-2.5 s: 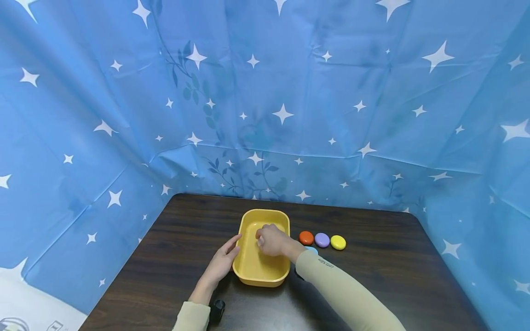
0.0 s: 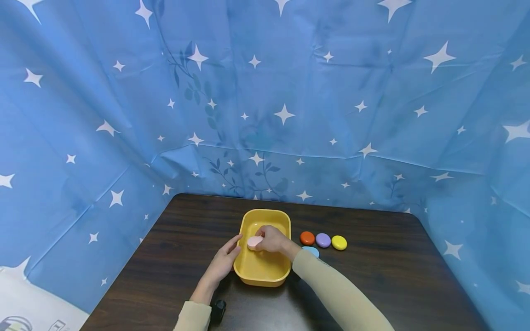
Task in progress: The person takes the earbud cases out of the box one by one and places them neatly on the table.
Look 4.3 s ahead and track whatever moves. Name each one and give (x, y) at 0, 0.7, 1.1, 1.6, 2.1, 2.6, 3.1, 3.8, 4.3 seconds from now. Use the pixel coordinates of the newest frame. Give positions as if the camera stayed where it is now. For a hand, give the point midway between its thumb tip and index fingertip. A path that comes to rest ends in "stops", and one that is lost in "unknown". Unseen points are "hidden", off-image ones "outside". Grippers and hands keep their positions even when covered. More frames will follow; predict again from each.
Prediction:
pale pink oval earbud case: (255, 242) (254, 236) (256, 233) (257, 230) (260, 227) (266, 229) (273, 229) (285, 231) (295, 233)
right hand: (258, 245) (256, 239) (258, 236) (259, 232) (262, 230) (268, 232) (275, 232) (286, 234) (296, 236)

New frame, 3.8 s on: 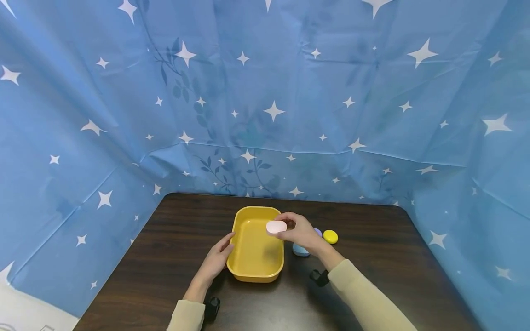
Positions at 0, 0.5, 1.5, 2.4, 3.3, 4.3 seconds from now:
pale pink oval earbud case: (277, 227) (286, 229) (301, 232) (317, 238) (323, 245) (321, 250)
right hand: (278, 230) (288, 231) (304, 234) (320, 239) (326, 247) (324, 253)

